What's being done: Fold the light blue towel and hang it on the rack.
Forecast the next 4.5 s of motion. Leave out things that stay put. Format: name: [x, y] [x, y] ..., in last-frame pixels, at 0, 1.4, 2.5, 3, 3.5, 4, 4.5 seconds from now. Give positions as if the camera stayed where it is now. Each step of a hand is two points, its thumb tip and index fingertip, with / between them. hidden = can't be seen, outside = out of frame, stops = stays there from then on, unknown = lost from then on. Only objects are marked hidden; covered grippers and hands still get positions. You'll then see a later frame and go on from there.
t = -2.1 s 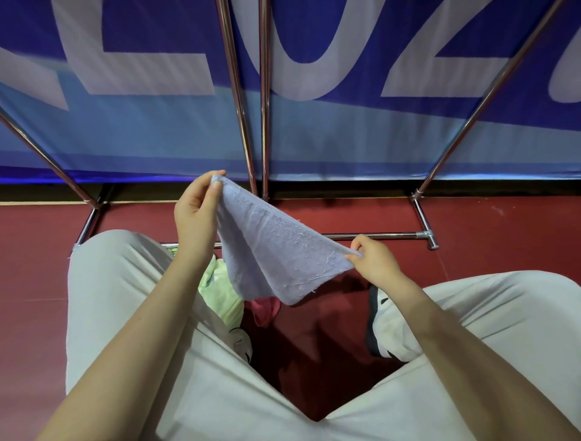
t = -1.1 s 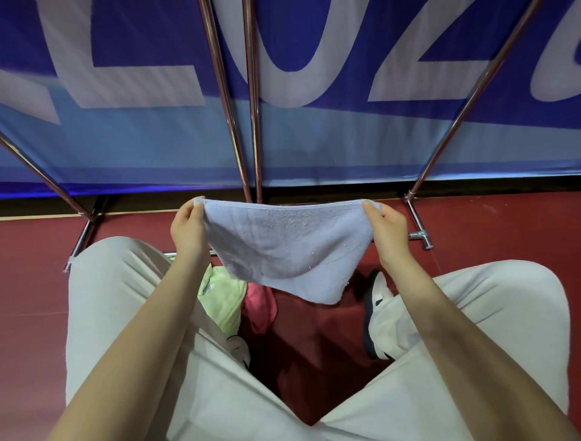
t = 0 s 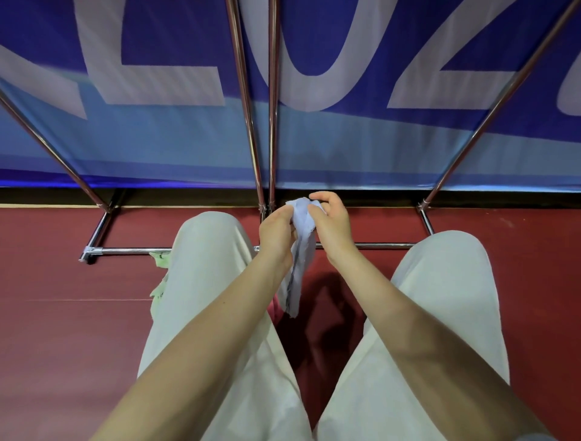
light blue towel: [300, 250] [323, 247] [306, 261] [303, 256] [317, 243] [316, 251] [314, 242]
left hand: [294, 218]/[301, 212] [323, 209]/[332, 210] [292, 221]/[300, 225] [288, 211]/[296, 213] [275, 203]/[285, 204] [295, 209]/[304, 211] [298, 205]/[308, 202]
right hand: [312, 210]/[309, 200] [330, 203]/[330, 204] [325, 254]/[327, 246] [331, 250]/[343, 252] [347, 219]/[355, 232] [337, 212]/[336, 221] [317, 205]/[319, 214]

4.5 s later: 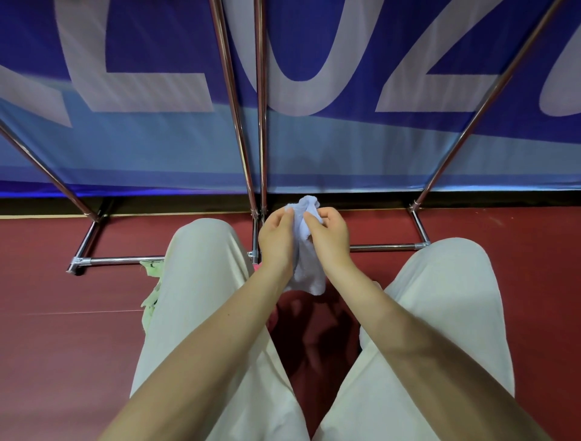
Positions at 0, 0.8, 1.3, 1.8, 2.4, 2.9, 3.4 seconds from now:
light blue towel: [306, 248] [307, 249] [308, 254] [293, 231] [262, 242] [301, 143] outside
left hand: [288, 211]/[299, 207] [301, 209]/[312, 208] [299, 207]/[305, 203] [282, 198]/[288, 193] [213, 193]/[218, 190] [223, 117]/[209, 103] outside
right hand: [308, 210]/[310, 220] [307, 211]/[315, 210] [318, 216]/[315, 208] [296, 240]/[294, 234] [274, 231]/[284, 244] [324, 121]/[321, 131] outside

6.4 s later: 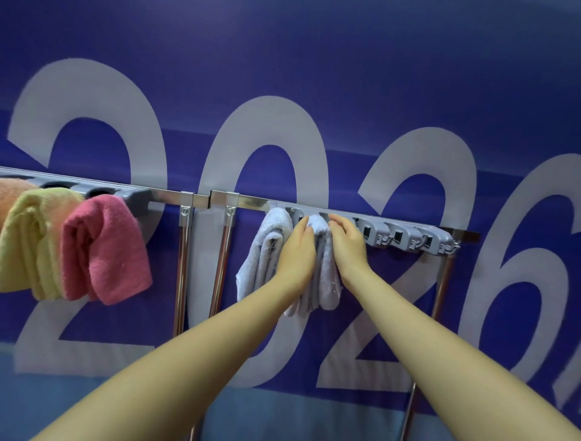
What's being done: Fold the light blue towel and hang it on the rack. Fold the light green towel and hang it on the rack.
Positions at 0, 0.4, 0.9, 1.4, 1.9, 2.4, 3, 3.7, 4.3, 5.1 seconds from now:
left hand: [310, 222]/[319, 221] [207, 298]/[227, 305] outside outside outside outside outside outside outside outside
right hand: [331, 225]/[325, 217] [268, 306]/[253, 313] outside outside outside outside outside outside outside outside

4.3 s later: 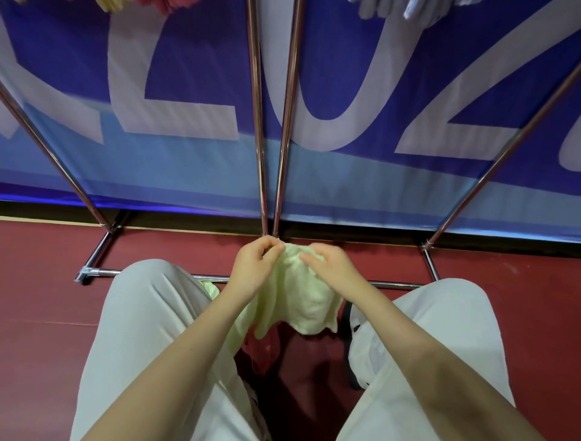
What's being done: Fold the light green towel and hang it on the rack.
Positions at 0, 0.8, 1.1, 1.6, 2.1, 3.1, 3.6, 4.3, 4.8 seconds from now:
light green towel: [292, 293] [312, 285] [316, 280] [290, 317] [300, 292] [324, 303] [310, 313] [312, 295] [298, 276]
left hand: [282, 244]/[286, 253] [290, 273]/[286, 283] [275, 260]/[280, 263] [291, 252]/[300, 255] [289, 260]/[281, 276] [253, 271]/[245, 286] [255, 247]/[248, 262] [297, 244]/[309, 239] [281, 241]/[300, 241]
right hand: [301, 256]/[305, 266] [390, 232]/[389, 239] [397, 237]/[392, 244] [302, 266]/[298, 255] [325, 241]/[321, 245] [421, 267]/[417, 265] [375, 265]/[367, 256] [318, 239]/[312, 231] [295, 247]/[290, 241]

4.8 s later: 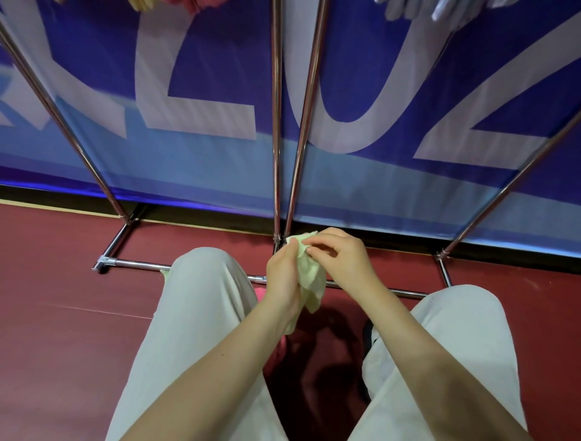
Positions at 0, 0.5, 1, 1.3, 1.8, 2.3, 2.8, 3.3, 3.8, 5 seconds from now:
light green towel: [309, 277] [312, 287] [320, 295] [320, 288] [322, 295] [294, 283] [277, 305] [273, 289] [286, 292] [310, 278]
left hand: [294, 242]/[312, 243] [292, 238]/[308, 235] [298, 241]/[315, 235] [306, 239]/[319, 232] [316, 242]/[327, 236] [265, 221]/[280, 227] [225, 222]/[238, 228] [214, 218]/[227, 216] [233, 223]/[244, 229] [223, 229]/[227, 240]
right hand: [308, 248]/[303, 242] [319, 241]/[323, 244] [319, 245]/[319, 248] [325, 237]/[323, 241] [318, 235]/[318, 238] [307, 266]/[306, 265] [325, 300]/[322, 305] [343, 299]/[351, 295] [362, 301]/[365, 303] [410, 250]/[403, 260]

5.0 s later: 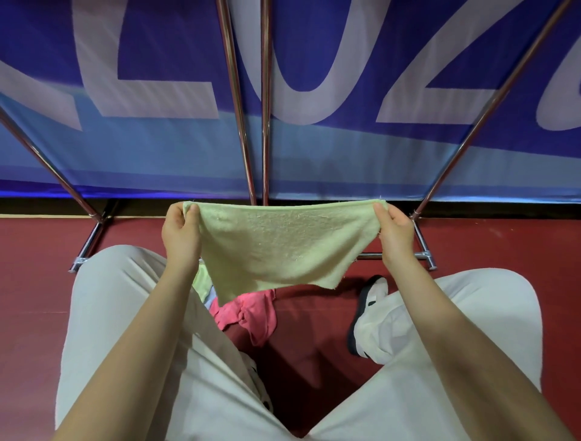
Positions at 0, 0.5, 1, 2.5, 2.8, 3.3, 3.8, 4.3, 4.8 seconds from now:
light green towel: [283, 244] [294, 246] [305, 247] [310, 258] [305, 257] [308, 261] [284, 243] [272, 264] [279, 248]
left hand: [193, 207]/[197, 216] [213, 215]/[217, 222] [275, 207]/[282, 212] [296, 214]/[309, 211] [300, 211]/[310, 207] [305, 209]/[317, 210] [262, 199]/[272, 207] [254, 214]/[265, 217] [263, 212]/[274, 209]
right hand: [374, 206]/[369, 216] [371, 217]/[374, 223] [338, 210]/[336, 210] [317, 207]/[313, 204] [310, 208]/[304, 204] [312, 206]/[313, 209] [298, 240]/[303, 230] [303, 255]/[313, 250] [315, 247]/[318, 243]

